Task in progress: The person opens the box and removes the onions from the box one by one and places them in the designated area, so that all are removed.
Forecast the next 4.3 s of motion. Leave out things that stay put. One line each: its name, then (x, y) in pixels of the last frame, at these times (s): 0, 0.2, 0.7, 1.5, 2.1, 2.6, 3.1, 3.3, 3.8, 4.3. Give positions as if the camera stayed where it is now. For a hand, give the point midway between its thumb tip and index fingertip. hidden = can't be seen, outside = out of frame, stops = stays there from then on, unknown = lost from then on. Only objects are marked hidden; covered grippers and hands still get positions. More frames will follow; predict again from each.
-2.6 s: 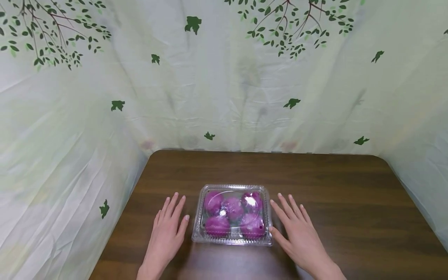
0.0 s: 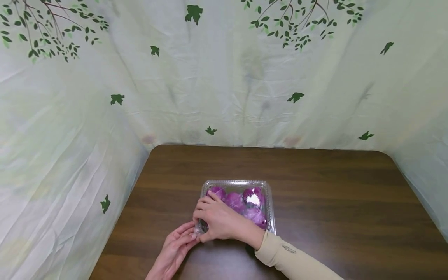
left hand: (190, 227) (190, 228) (191, 229) (191, 229) (191, 228) (190, 226) (191, 224) (192, 224) (193, 224) (200, 217)
right hand: (192, 231) (192, 232) (193, 235) (192, 235) (195, 228) (227, 222) (238, 215) (244, 216) (251, 214) (250, 214)

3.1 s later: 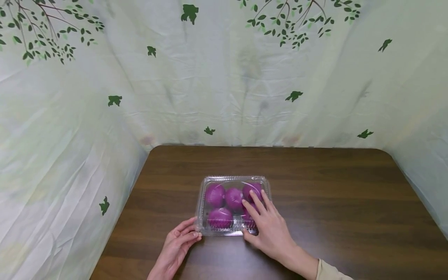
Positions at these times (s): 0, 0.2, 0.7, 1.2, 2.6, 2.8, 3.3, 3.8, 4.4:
clear plastic clamshell box: (234, 207) (235, 207) (235, 209) (234, 208) (238, 199) stops
left hand: (190, 225) (191, 225) (192, 225) (199, 217) (207, 215) stops
right hand: (237, 215) (243, 215) (250, 214) (248, 214) (267, 155) (263, 160) (261, 173) (262, 176) (253, 192)

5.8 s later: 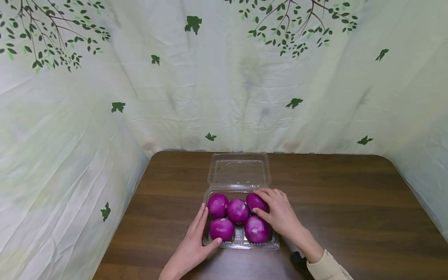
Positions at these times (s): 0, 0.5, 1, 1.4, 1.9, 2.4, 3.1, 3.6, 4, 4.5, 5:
purple onion: (257, 204) (257, 201) (258, 200) (265, 198) (276, 197) (287, 196) (301, 193) (299, 195) (299, 199) (301, 200) (301, 202)
right hand: (246, 201) (248, 199) (253, 195) (261, 193) (272, 192) (284, 191) (295, 189) (290, 195) stops

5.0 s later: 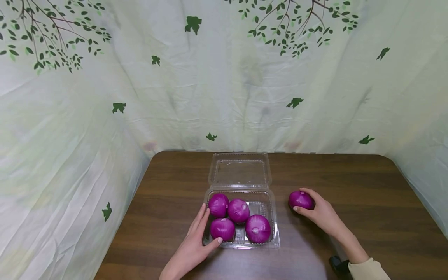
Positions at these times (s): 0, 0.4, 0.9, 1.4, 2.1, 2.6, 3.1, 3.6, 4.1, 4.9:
purple onion: (258, 229) (258, 229) (258, 229) (258, 229) (258, 229) (258, 229) (258, 229) (259, 223) (264, 214) (281, 205)
right hand: (290, 198) (291, 198) (293, 200) (286, 208) (256, 222) (248, 225) (245, 226) (248, 223) (255, 212) (274, 205)

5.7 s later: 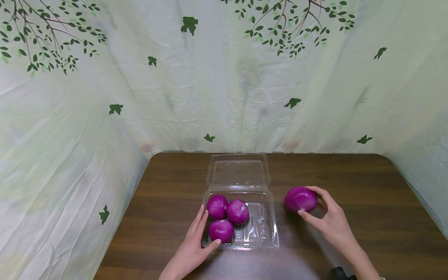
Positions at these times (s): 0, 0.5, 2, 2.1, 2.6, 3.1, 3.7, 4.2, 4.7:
purple onion: (302, 200) (314, 197) (327, 199) (327, 200) (330, 208) (326, 214) (328, 213) (325, 204) (325, 204)
right hand: (296, 199) (307, 196) (319, 199) (318, 200) (316, 204) (313, 208) (317, 210) (317, 200) (318, 200)

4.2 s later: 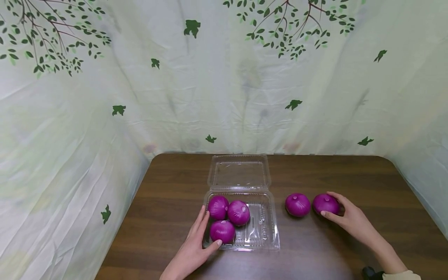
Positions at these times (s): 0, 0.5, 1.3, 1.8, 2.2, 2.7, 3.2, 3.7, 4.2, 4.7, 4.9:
right hand: (318, 201) (319, 201) (317, 203) (295, 207) (275, 215) (252, 217) (240, 211) (232, 208) (229, 212) (232, 212) (234, 214)

